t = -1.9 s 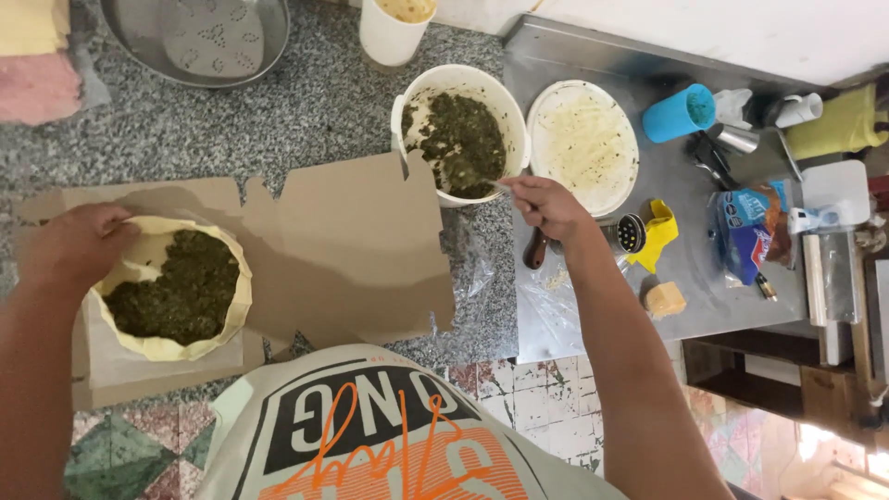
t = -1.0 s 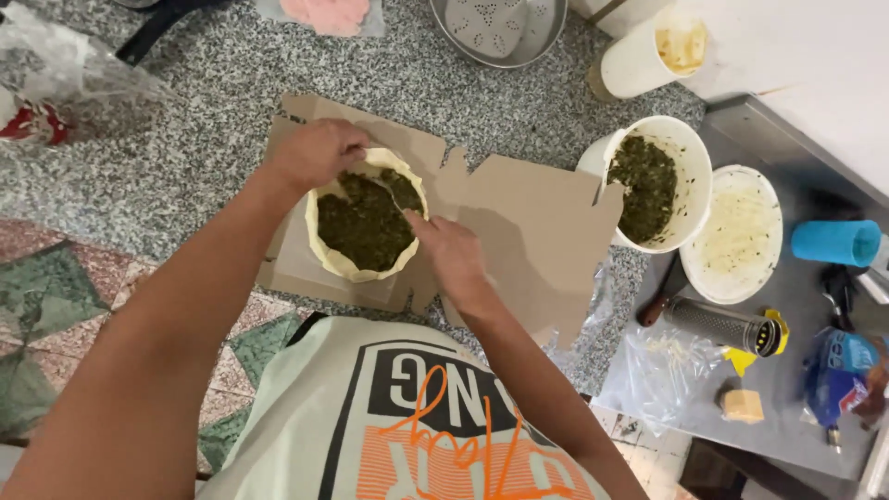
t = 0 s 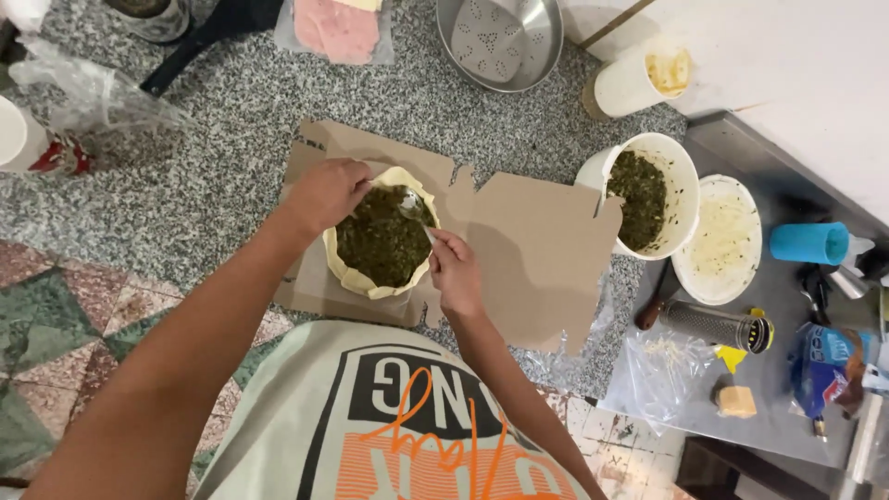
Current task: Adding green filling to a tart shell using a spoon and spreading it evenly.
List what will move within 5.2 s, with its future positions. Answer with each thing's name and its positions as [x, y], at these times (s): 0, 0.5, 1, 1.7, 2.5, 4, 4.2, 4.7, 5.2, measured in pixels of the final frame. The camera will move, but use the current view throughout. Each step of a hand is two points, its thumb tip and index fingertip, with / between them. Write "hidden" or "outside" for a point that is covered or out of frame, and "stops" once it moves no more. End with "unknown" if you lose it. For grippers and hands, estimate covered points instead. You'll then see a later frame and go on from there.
metal spoon: [422, 222] [570, 229] [632, 230] stops
brown cardboard pizza box: [451, 243] [451, 243] [451, 243] [451, 243] [451, 243] [451, 243] [451, 243] [439, 235] [422, 243]
tart shell with green filling: [382, 233] [382, 229] [382, 234] [379, 232] [379, 230] [381, 230] [380, 227] [377, 216] [375, 193]
white parchment sheet: [372, 250] [372, 250] [372, 250] [372, 250] [372, 250] [372, 250] [372, 250] [375, 219] [375, 199]
left hand: [369, 181]/[358, 188] [379, 183]/[367, 171] [375, 176]/[375, 164] [379, 167]/[371, 172] [383, 161]/[373, 170] [394, 167]/[382, 176] [361, 170]/[350, 146] [293, 166]/[299, 136] [381, 131]/[384, 109]
right hand: [439, 244]/[429, 232] [592, 267]/[590, 250] [574, 227]/[574, 213] [397, 175]/[400, 176] [396, 178]/[397, 167] [399, 177]/[398, 152] [437, 171]/[436, 153] [473, 190]/[470, 167] [444, 169]/[448, 154]

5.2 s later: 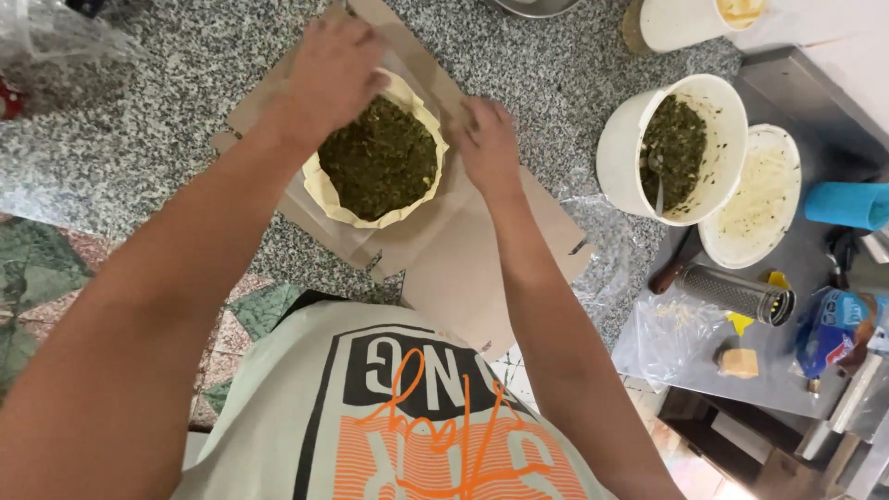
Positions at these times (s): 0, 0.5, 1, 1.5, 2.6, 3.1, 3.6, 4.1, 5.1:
left hand: [381, 75]/[384, 46] [387, 82]/[381, 85] [384, 94]/[382, 101] [374, 85]/[387, 74] [363, 76]/[357, 72] [360, 88]/[360, 100] [332, 91]/[338, 91] [341, 84]/[340, 82] [359, 91]/[349, 81]
right hand: [455, 123]/[460, 104] [413, 104]/[411, 105] [398, 104]/[400, 103] [396, 98]/[402, 91] [375, 96]/[378, 91] [376, 95]/[377, 75] [366, 90]/[357, 83] [365, 90]/[362, 89] [378, 80]/[378, 47]

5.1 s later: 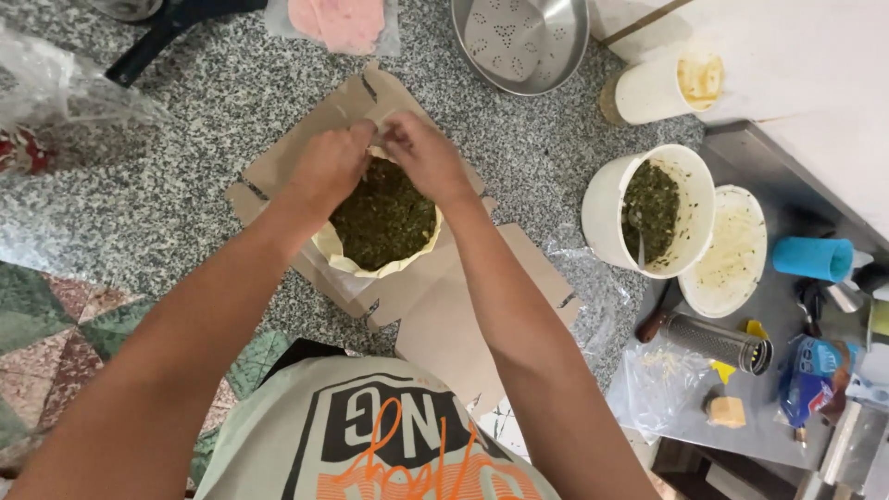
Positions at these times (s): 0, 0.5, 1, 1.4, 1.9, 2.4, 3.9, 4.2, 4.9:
metal spoon: [640, 243] [653, 247] [651, 242] [656, 235] [647, 244] [667, 256] [393, 207] [384, 215] [380, 221]
left hand: [370, 154]/[361, 145] [370, 154]/[368, 155] [362, 154]/[367, 148] [366, 151]/[367, 145] [370, 151]/[366, 148] [384, 146]/[371, 148] [377, 145]/[362, 149] [374, 159]/[366, 151] [351, 156]/[360, 134]
right hand: [389, 145]/[390, 118] [646, 264]/[651, 253] [647, 249]/[652, 254] [667, 247]/[659, 231] [643, 265]/[642, 263] [664, 272]/[662, 254] [413, 228]/[404, 210] [404, 239]/[393, 220] [401, 248]/[389, 227]

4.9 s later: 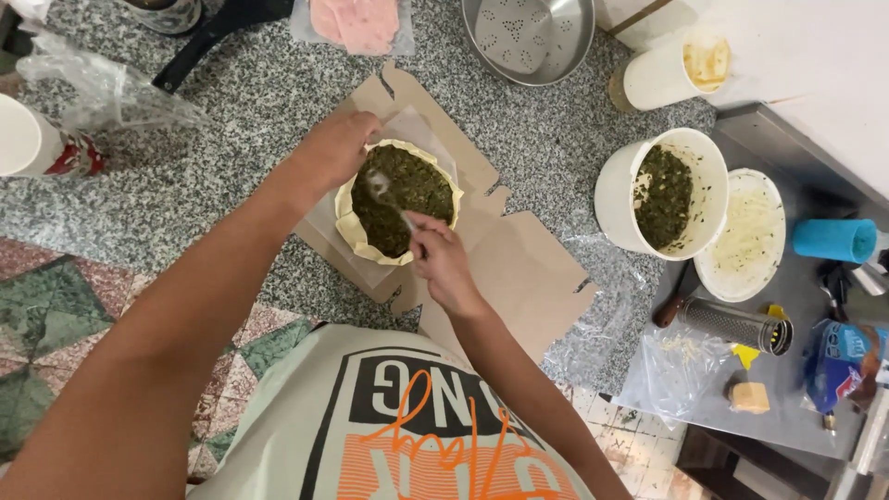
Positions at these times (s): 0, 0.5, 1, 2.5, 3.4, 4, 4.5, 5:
metal spoon: [397, 207] [403, 218] [403, 219] [442, 201] [441, 202] [432, 196] [451, 222] [436, 198]
left hand: [368, 147]/[375, 126] [370, 173]/[364, 136] [351, 193]/[349, 160] [342, 217]/[340, 177] [415, 141]/[411, 146] [415, 138]/[407, 146] [401, 136]/[408, 139] [404, 148]/[393, 142]
right hand: [417, 233]/[405, 214] [426, 249]/[415, 227] [424, 249]/[411, 230] [458, 231]/[449, 210] [463, 231]/[452, 207] [452, 222]/[441, 199] [463, 258]/[455, 234] [453, 222]/[444, 204]

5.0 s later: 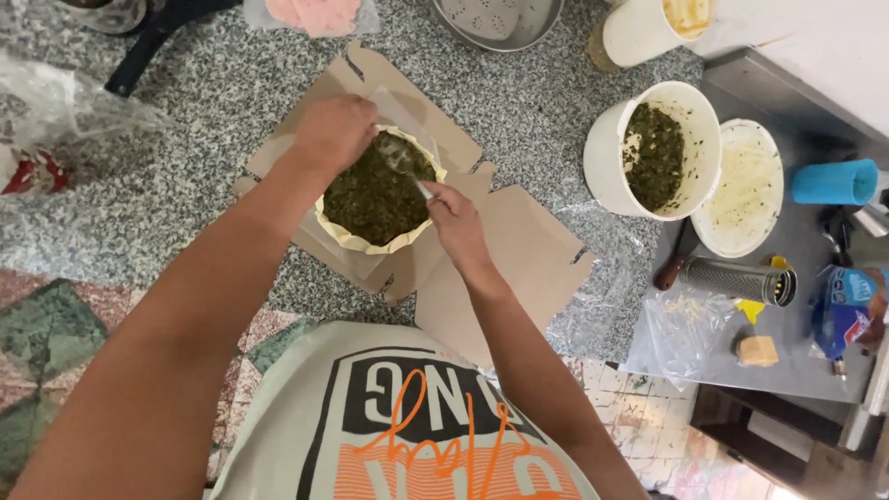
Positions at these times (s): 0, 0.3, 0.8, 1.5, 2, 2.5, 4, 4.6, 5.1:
metal spoon: [414, 179] [421, 198] [410, 215] [656, 197] [639, 184] stops
brown cardboard pizza box: [438, 232] [438, 232] [438, 232] [438, 232] [450, 244] [442, 224] [481, 183] [451, 127] [408, 140]
tart shell with green filling: [378, 189] [382, 184] [379, 184] [379, 184] [396, 203] [390, 197] [408, 201] [405, 188] [414, 211]
white parchment sheet: [375, 185] [375, 185] [375, 185] [375, 185] [396, 206] [386, 201] [402, 206] [404, 202] [410, 228]
left hand: [375, 131]/[363, 125] [360, 138]/[363, 123] [354, 241]/[349, 237] [415, 266]/[413, 255] [471, 344]/[480, 332] [483, 315]/[482, 307] [435, 297]/[450, 274] [375, 289]/[379, 283] [430, 290]/[434, 281]
right hand: [433, 202]/[422, 184] [443, 232]/[431, 215] [438, 235]/[423, 220] [657, 236]/[657, 215] [612, 304]/[607, 298] [573, 345]/[560, 337] [557, 241]/[569, 221] [576, 105]/[598, 87] [501, 288]/[500, 257]

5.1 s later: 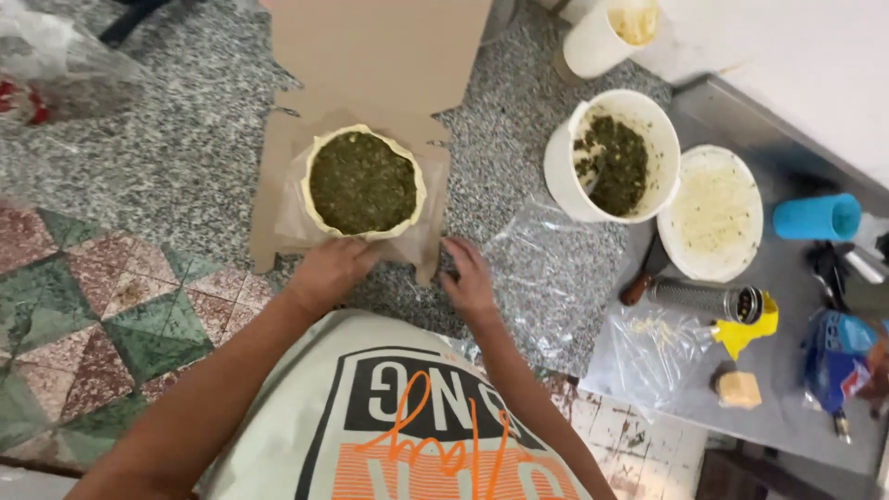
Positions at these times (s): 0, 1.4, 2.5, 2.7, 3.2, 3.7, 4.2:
left hand: [373, 263]/[378, 253] [363, 245]/[367, 236] [367, 255]/[375, 241] [367, 252]/[372, 241] [371, 265]/[379, 255] [273, 158]/[279, 162] [296, 153]/[288, 153]
right hand: [445, 269]/[445, 236] [404, 259]/[416, 255] [403, 252]/[414, 261] [390, 254]/[402, 260] [403, 260]/[416, 242] [421, 234]/[423, 228] [416, 224]/[425, 218]

